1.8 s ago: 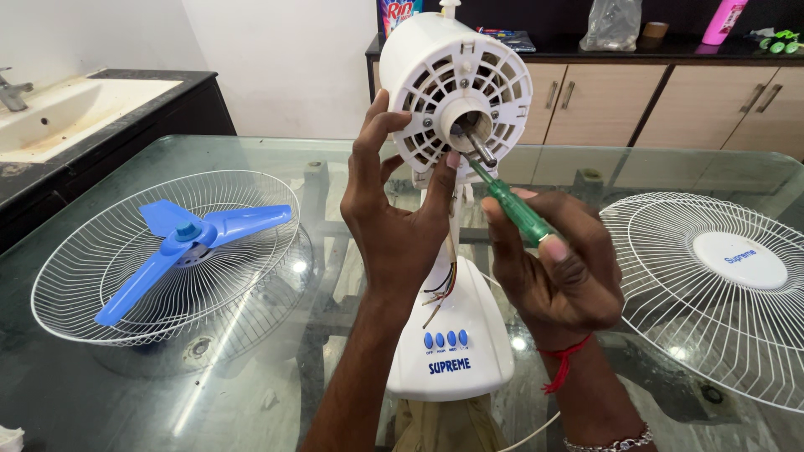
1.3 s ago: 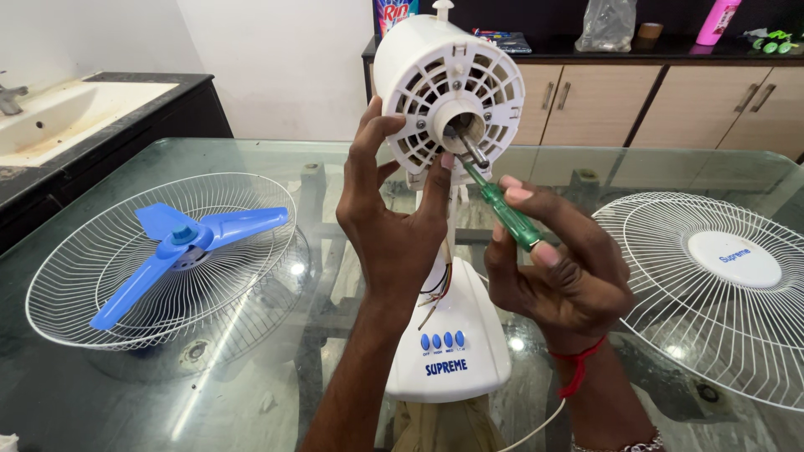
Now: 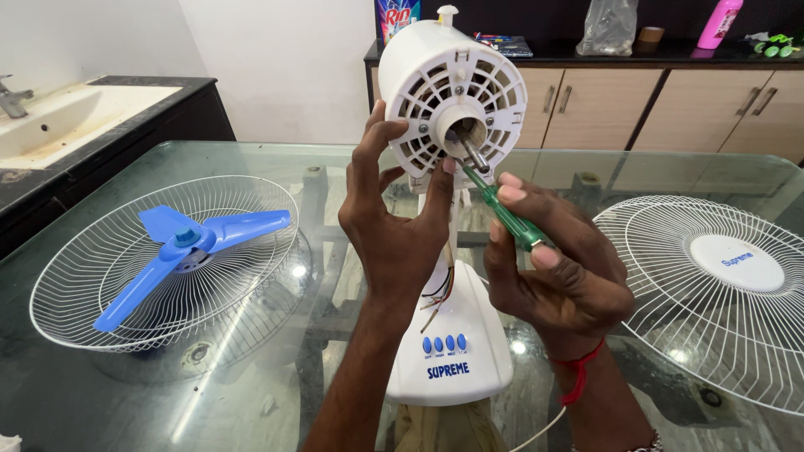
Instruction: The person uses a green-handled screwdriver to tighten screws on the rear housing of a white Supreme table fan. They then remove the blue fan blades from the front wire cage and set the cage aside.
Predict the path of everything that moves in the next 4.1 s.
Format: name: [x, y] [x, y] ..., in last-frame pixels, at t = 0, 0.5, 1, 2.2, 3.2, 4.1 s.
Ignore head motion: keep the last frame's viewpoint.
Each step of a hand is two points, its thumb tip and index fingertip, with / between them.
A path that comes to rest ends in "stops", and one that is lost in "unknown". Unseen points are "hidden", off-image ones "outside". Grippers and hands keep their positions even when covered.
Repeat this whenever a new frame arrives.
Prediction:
right hand: [489, 229]/[525, 227] [489, 227]/[536, 241] [496, 227]/[540, 240] [484, 228]/[538, 242] [497, 218]/[545, 225] [495, 216]/[551, 227]

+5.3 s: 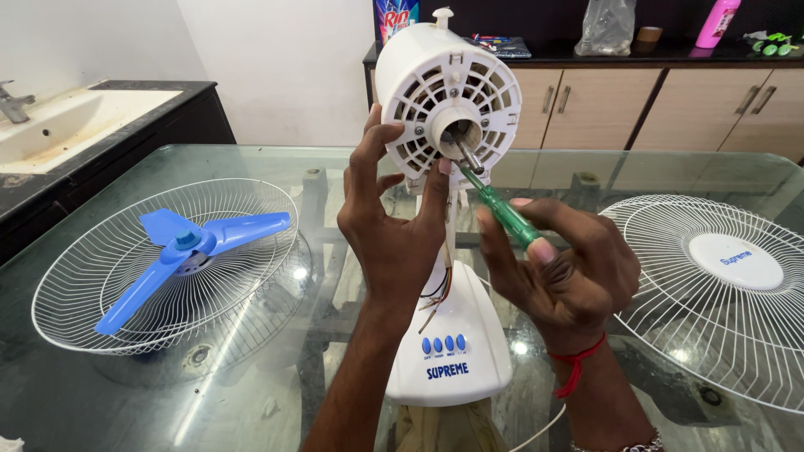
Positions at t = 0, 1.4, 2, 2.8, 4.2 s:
right hand: [477, 219]/[538, 234] [483, 235]/[540, 243] [481, 242]/[541, 247] [491, 235]/[537, 247] [471, 233]/[515, 243]

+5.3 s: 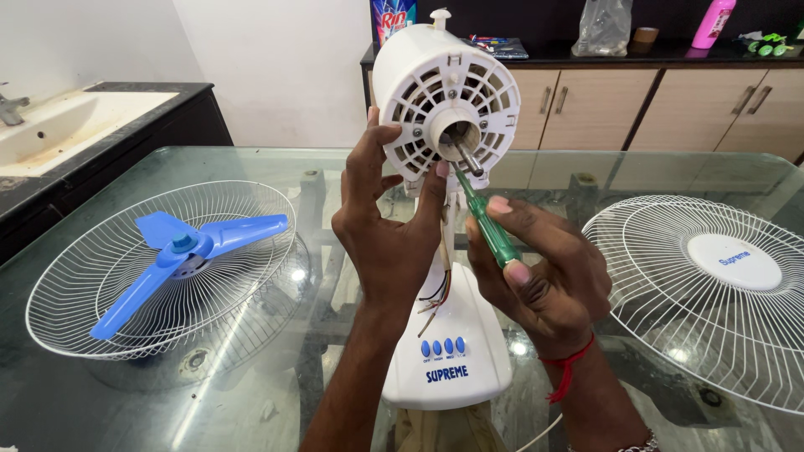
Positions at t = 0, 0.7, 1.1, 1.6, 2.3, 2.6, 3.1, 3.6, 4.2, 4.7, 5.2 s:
green-handled screwdriver: [487, 223] [488, 224] [488, 221] [498, 212] [489, 218] [491, 215] [500, 201] [483, 183] stops
left hand: [442, 168]/[394, 125] [442, 169]/[394, 127] [441, 168]/[396, 126] [440, 174]/[356, 118] [429, 165]/[376, 112] [429, 165]/[375, 111] [429, 178]/[387, 141] [447, 174]/[420, 130] [397, 168]/[386, 131] [436, 194]/[360, 121] [437, 197]/[365, 123]
right hand: [463, 238]/[508, 251] [468, 236]/[513, 243] [468, 243]/[503, 234] [484, 225]/[527, 222] [467, 237]/[495, 234] [474, 229]/[503, 228] [508, 218]/[528, 223] [537, 250]/[497, 179] [518, 239]/[506, 194] [541, 232]/[510, 189] [515, 224]/[498, 181]

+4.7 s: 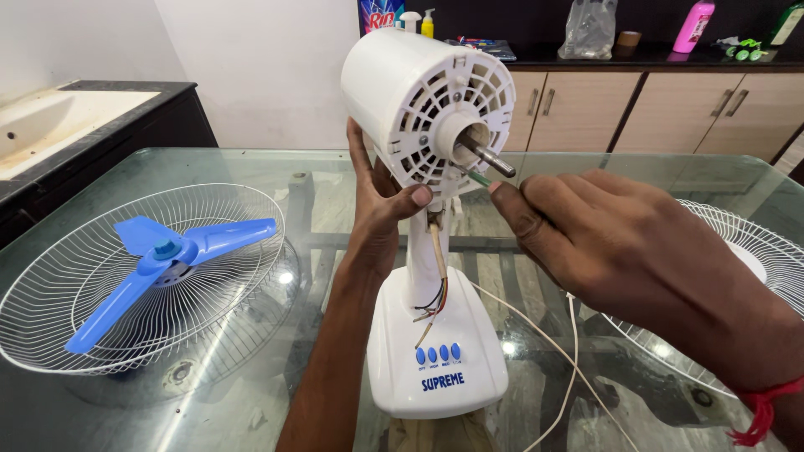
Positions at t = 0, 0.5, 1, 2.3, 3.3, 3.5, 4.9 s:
green-handled screwdriver: [485, 182] [483, 181] [480, 180] [491, 195] [506, 182] [506, 179] [454, 162]
left hand: [433, 198]/[351, 122] [433, 200]/[356, 125] [435, 199]/[357, 121] [424, 192]/[344, 110] [418, 191]/[335, 106] [420, 191]/[337, 103] [425, 199]/[339, 103]
right hand: [540, 235]/[509, 192] [514, 228]/[497, 184] [503, 225]/[512, 199] [486, 224]/[473, 183] [490, 211]/[472, 167] [517, 198]/[475, 160] [480, 200]/[468, 161]

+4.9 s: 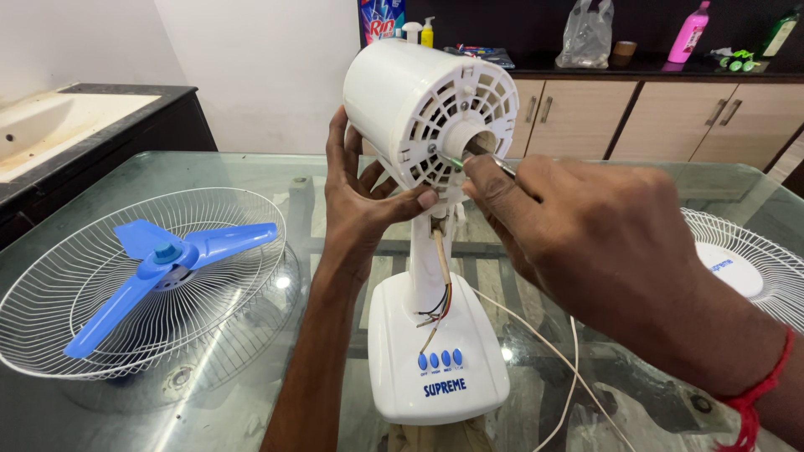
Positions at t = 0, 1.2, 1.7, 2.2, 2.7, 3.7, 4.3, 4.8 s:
green-handled screwdriver: [462, 167] [557, 155] [564, 160] [563, 159] [558, 149] [508, 135] [513, 138] [541, 140]
white table fan with motor housing: [435, 124] [444, 120] [451, 131] stops
left hand: [432, 203]/[346, 107] [447, 179]/[346, 71] [473, 89]/[474, 57] [462, 88]/[477, 72] [456, 93]/[471, 83] [463, 93]/[472, 78] [461, 94]/[469, 72] [459, 93]/[480, 79]
right hand: [487, 205]/[476, 166] [544, 163]/[557, 135] [546, 161]/[549, 128] [547, 160]/[548, 133] [547, 155]/[544, 123] [553, 187]/[536, 142] [529, 184]/[532, 138] [554, 178]/[549, 132]

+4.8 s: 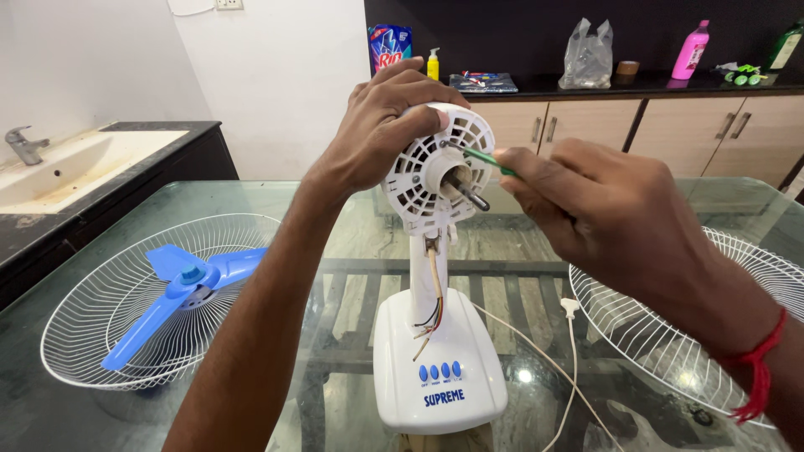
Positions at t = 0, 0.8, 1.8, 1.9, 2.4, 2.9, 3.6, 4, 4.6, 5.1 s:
green-handled screwdriver: [498, 164] [517, 204] [487, 181] [487, 181] [491, 188] [490, 187] [493, 190] [556, 217] [584, 211] [517, 258]
left hand: [434, 126]/[456, 111] [432, 127]/[456, 108] [430, 126]/[450, 106] [429, 126]/[451, 106] [427, 126]/[450, 106] [426, 127]/[449, 107] [425, 129]/[448, 106] [437, 126]/[435, 97] [387, 192]/[372, 169] [396, 271]/[396, 256]
right hand: [512, 197]/[503, 158] [513, 212]/[514, 192] [513, 226]/[501, 181] [510, 223]/[510, 188] [494, 210]/[492, 185] [495, 207]/[491, 189] [504, 188]/[491, 213] [533, 207]/[535, 196] [553, 202]/[561, 203] [496, 265]/[509, 264]

